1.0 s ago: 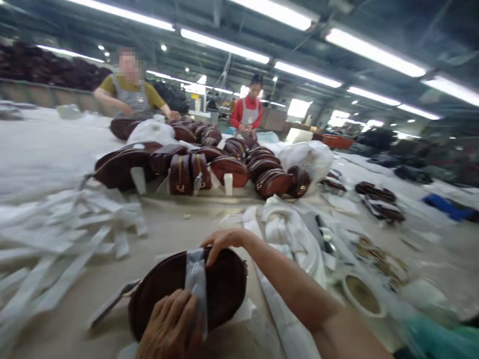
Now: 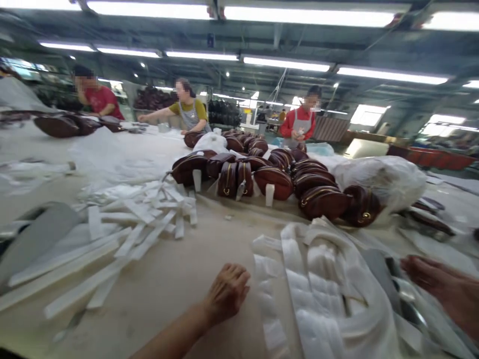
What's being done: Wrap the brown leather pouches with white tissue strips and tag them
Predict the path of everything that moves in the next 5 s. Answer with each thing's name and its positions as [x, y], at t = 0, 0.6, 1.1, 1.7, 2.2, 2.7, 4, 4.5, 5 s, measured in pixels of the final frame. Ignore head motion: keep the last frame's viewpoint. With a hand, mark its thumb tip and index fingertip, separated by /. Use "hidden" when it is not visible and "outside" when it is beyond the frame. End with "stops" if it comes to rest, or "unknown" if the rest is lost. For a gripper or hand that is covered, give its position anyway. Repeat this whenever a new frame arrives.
brown leather pouch: [273, 183] [272, 181] [281, 185] [223, 276] [229, 285] [219, 287] [217, 301] [228, 297] [230, 297]
right hand: [413, 262]/[410, 261] [272, 178]/[273, 170] [286, 176]/[287, 175] [246, 277]/[238, 277] [236, 288]/[242, 259] [214, 255]/[215, 253] [213, 271]/[207, 281] [252, 280]/[247, 281] [248, 297]/[243, 276]

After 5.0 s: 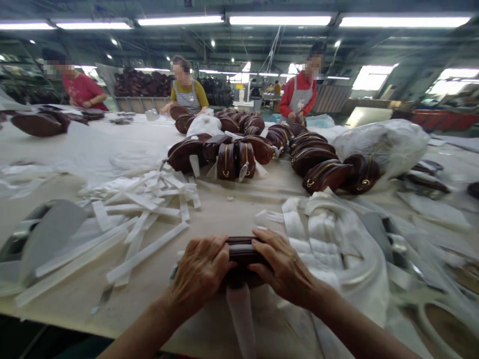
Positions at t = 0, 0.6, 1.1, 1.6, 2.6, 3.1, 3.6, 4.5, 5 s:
brown leather pouch: [239, 264] [246, 263] [240, 264] [236, 268] [234, 267] [232, 257] [240, 259] [242, 262] [244, 265]
narrow white padding strip: [241, 248] [253, 247] [248, 250] [247, 244] [238, 237] hidden hidden hidden hidden
long thin white tissue strip: [268, 215] [276, 216] [262, 203] [226, 238] [211, 223] [205, 198] [230, 211] [237, 212] [237, 214]
left hand: [232, 257]/[232, 250] [238, 257]/[234, 245] [239, 261]/[234, 247] [237, 262]/[225, 226] [226, 252]/[221, 250] [216, 218]/[218, 216] [246, 230]/[235, 232] [238, 222]/[244, 224] [244, 232]/[236, 236]
right hand: [256, 261]/[250, 246] [281, 225]/[278, 226] [257, 210]/[258, 214] [231, 240]/[233, 249] unknown

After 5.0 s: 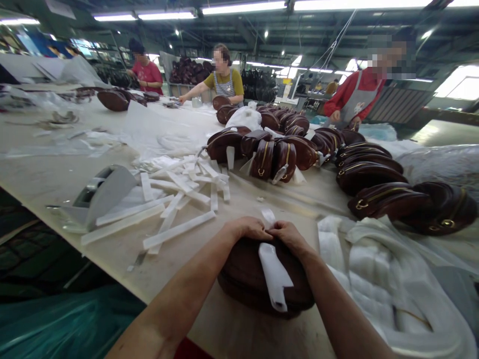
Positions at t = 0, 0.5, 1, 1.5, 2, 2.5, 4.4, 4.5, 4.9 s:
long thin white tissue strip: [268, 218] [270, 218] [275, 219] [278, 237] [270, 240] [272, 249] hidden hidden hidden
left hand: [272, 239]/[261, 241] [271, 240]/[260, 239] [273, 241]/[261, 239] [266, 241]/[266, 234] [264, 240]/[267, 239] [266, 254]/[277, 248] unknown
right hand: [267, 233]/[271, 233] [269, 233]/[274, 233] [268, 225]/[272, 230] [269, 244]/[267, 241] [272, 306]/[263, 279] [265, 310]/[253, 287] unknown

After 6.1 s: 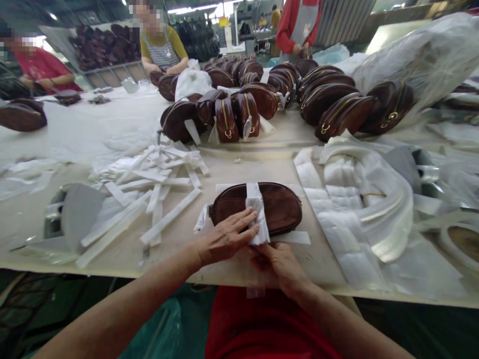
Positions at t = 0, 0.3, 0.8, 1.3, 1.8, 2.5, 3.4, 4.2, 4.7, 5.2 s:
long thin white tissue strip: [253, 192] [253, 193] [257, 262] [257, 270] [261, 280] [261, 275] [269, 282] [256, 214] [256, 214] [258, 207]
left hand: [248, 238]/[259, 230] [248, 238]/[258, 231] [250, 246]/[260, 241] [251, 248]/[263, 241] [254, 248]/[262, 242] [258, 249]/[270, 242] [258, 248]/[271, 243] [256, 248]/[258, 219] [260, 243]/[264, 223] [272, 241]/[267, 218]
right hand: [256, 246]/[256, 253] [275, 252]/[263, 245] [277, 267]/[262, 261] [269, 287]/[256, 286] [281, 306]/[265, 310] [279, 304]/[266, 311] unknown

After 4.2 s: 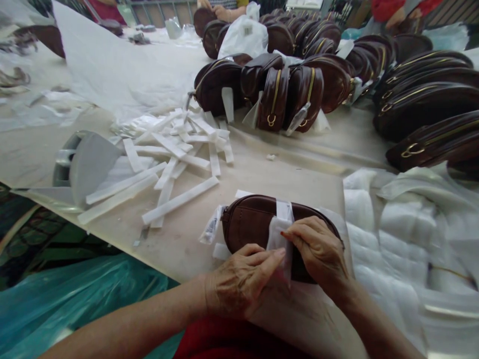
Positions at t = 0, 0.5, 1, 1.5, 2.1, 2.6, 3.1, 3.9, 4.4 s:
long thin white tissue strip: [280, 244] [280, 243] [284, 232] [284, 241] [294, 240] [293, 243] [280, 236] stops
piece of clear tape: hidden hidden hidden hidden outside outside [446, 318] [280, 224] [281, 222]
left hand: [267, 287]/[283, 256] [276, 290]/[291, 268] [290, 287]/[292, 252] [286, 276]/[294, 257] [286, 273]/[308, 262] [284, 272]/[306, 262] [284, 279]/[288, 254] stops
right hand: [287, 229]/[285, 241] [284, 229]/[286, 241] [289, 226]/[290, 237] outside outside outside unknown

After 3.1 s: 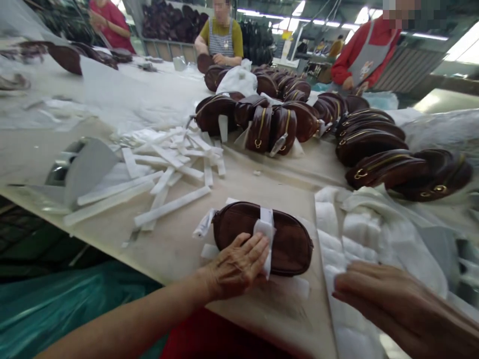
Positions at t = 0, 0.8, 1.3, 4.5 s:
brown leather pouch: [263, 239] [261, 237] [264, 237] [316, 264]
long thin white tissue strip: [264, 236] [263, 234] [265, 233] [329, 244]
piece of clear tape: [391, 303] [265, 227] [265, 225] hidden
left hand: [267, 273]/[271, 251] [263, 270]/[271, 250] [265, 271]/[271, 250] [349, 302]/[370, 302]

